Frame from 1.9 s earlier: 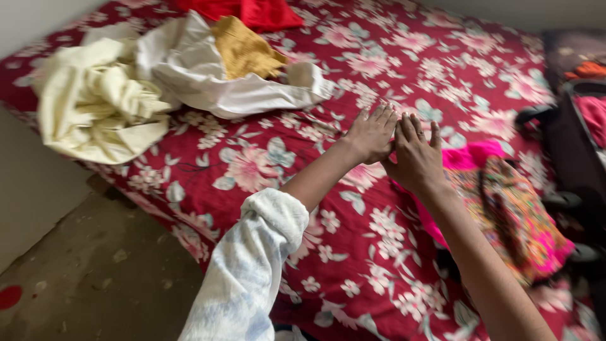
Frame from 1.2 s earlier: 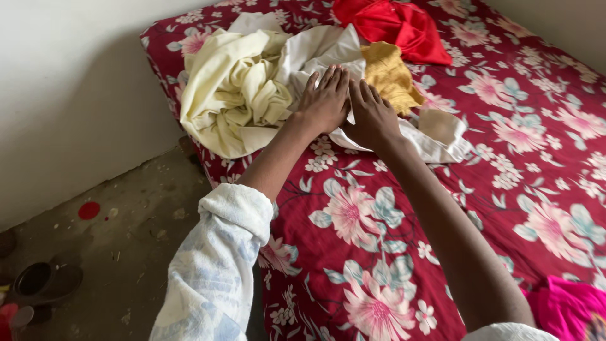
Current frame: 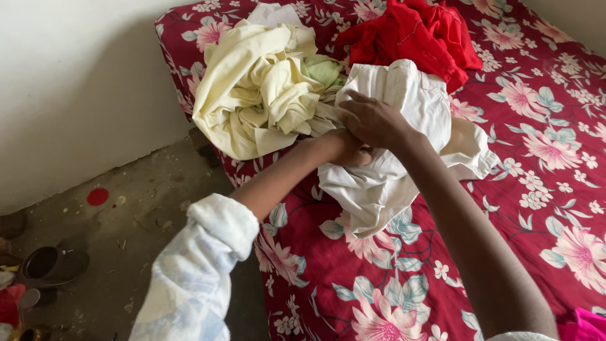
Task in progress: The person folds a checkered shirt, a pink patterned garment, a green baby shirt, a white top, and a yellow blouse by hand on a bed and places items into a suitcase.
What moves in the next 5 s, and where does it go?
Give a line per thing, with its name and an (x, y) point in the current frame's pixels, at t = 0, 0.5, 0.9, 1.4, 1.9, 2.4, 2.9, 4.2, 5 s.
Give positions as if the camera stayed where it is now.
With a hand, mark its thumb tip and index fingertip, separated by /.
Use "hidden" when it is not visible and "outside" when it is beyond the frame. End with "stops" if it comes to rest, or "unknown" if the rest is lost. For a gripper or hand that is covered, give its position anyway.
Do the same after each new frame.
light green baby shirt: (323, 71) (334, 61) (336, 52) (405, 27) (534, 78) outside outside hidden hidden
white top: (398, 142) (388, 145) (385, 140) (389, 154) (389, 154) (389, 154) (386, 144) (365, 126) (365, 126)
left hand: (367, 157)/(368, 150) (325, 76)/(323, 50) (319, 62)/(321, 54) (371, 33)/(381, 28) (532, 13)/(528, 0) outside (413, 206)/(424, 180) outside outside
right hand: (347, 114)/(340, 99) (352, 118)/(366, 111) (354, 121)/(363, 111) (377, 73)/(425, 18) (504, 22)/outside outside outside outside outside

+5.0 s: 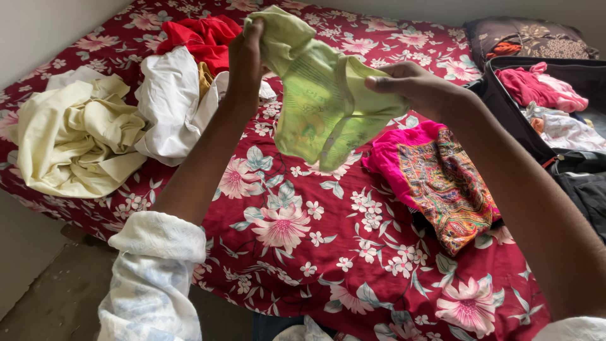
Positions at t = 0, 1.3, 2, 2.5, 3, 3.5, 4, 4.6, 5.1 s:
light green baby shirt: (324, 99) (301, 126) (315, 179) (312, 174) (312, 172) (305, 167) (302, 166) (312, 175) (311, 176)
left hand: (255, 19)/(272, 29) (207, 9)/(240, 18) (254, 102)/(251, 91) (255, 119)/(260, 110) (339, 152)/(341, 134) (359, 186)/(367, 154) (360, 183)/(355, 156) (330, 161)/(328, 153) (322, 149)/(310, 133)
right hand: (370, 82)/(362, 92) (372, 168)/(362, 158) (354, 145)/(357, 139) (366, 166)/(359, 131) (391, 193)/(367, 171) (402, 144)/(398, 141) (361, 124)/(353, 120) (337, 137)/(329, 119) (337, 168)/(336, 142)

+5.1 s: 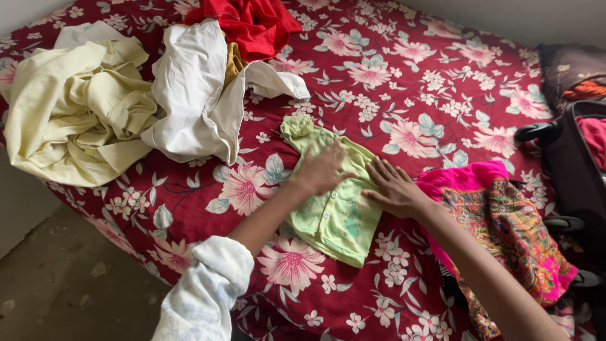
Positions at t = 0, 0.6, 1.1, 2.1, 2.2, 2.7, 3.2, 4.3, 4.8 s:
light green baby shirt: (333, 197) (328, 194) (334, 203) (334, 197) (333, 197) (331, 180) (328, 180) (312, 176) (311, 183)
left hand: (353, 171)/(342, 147) (314, 121)/(311, 119) (353, 168)/(351, 149) (373, 185)/(373, 154) (375, 184)/(373, 153) (364, 266)/(384, 232) (336, 242)/(338, 234) (330, 236)/(329, 200) (307, 215)/(302, 189)
right hand: (365, 194)/(369, 163) (338, 164)/(337, 125) (362, 179)/(354, 163) (379, 170)/(390, 157) (384, 175)/(392, 167) (382, 154)/(383, 149) (378, 141)/(372, 141) (324, 141)/(319, 133) (321, 150)/(324, 132)

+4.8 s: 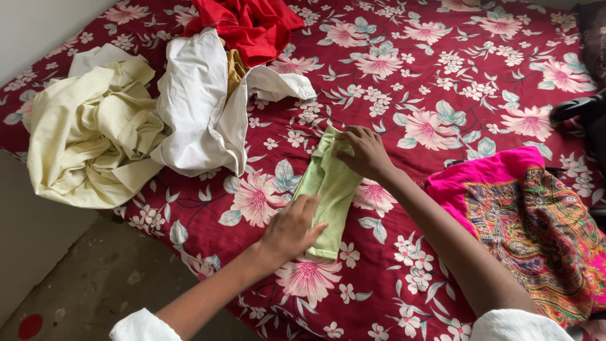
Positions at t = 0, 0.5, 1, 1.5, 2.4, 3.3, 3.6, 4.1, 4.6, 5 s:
left hand: (325, 228)/(318, 200) (301, 201)/(296, 175) (348, 179)/(345, 145) (361, 171)/(349, 133) (334, 144)/(342, 128) (361, 144)/(347, 136) (351, 145)/(349, 125) (359, 148)/(351, 122) stops
right hand: (337, 156)/(339, 136) (336, 134)/(342, 127) (340, 129)/(335, 116) (349, 132)/(349, 116) (331, 185)/(339, 140) (331, 193)/(332, 161) (330, 203)/(329, 167) (322, 228)/(316, 180) (319, 250)/(306, 194) (319, 261)/(301, 202)

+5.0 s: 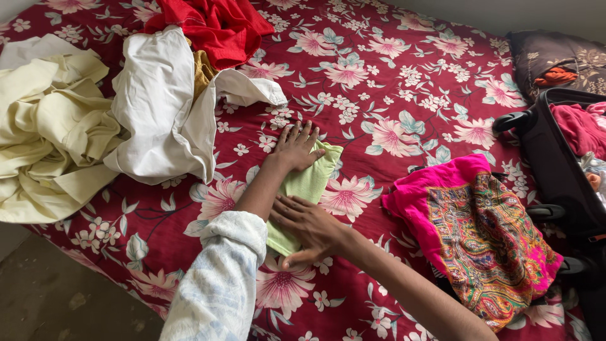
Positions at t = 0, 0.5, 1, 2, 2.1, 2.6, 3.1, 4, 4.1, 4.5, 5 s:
light green baby shirt: (301, 189) (300, 192) (301, 194) (301, 186) (301, 185) (292, 198) stops
left hand: (324, 151)/(317, 127) (324, 151)/(316, 127) (324, 150)/(317, 128) (334, 159)/(336, 138) (332, 158)/(335, 138) (322, 154)/(321, 132) (314, 157)/(317, 135) (298, 167)/(303, 143) (298, 166)/(303, 143) (297, 165)/(299, 145) (296, 163)/(298, 145)
right hand: (285, 268)/(267, 208) (280, 290)/(262, 224) (275, 305)/(254, 242) (261, 302)/(247, 244) (263, 302)/(249, 244) (309, 186)/(308, 177) (315, 162)/(330, 136) (316, 165)/(326, 147) stops

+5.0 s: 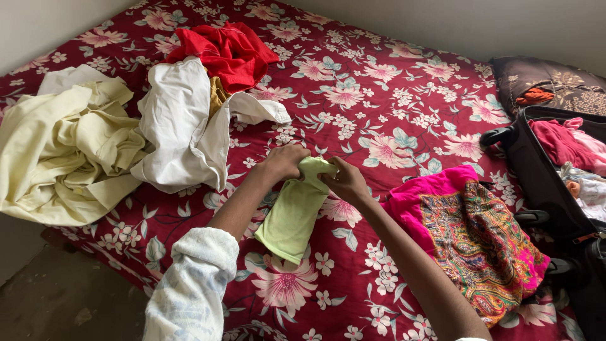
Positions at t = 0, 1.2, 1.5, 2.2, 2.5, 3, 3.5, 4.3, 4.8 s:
light green baby shirt: (295, 209) (295, 213) (295, 215) (295, 219) (295, 222) (294, 223) (295, 217) (294, 223) (295, 222)
left hand: (302, 177)/(303, 160) (294, 179)/(300, 171) (294, 184)/(300, 175) (283, 183)/(290, 182) (283, 183)/(291, 184) (282, 195)/(289, 191) (277, 203)/(290, 192) (269, 211)/(281, 204) (267, 221)/(278, 212)
right hand: (320, 177)/(327, 165) (317, 191)/(324, 174) (317, 195)/(324, 177) (316, 207)/(320, 190) (317, 213)/(320, 196) (314, 219)/(316, 203) (311, 225)/(314, 206) (306, 237)/(308, 219) (305, 244)/(305, 226)

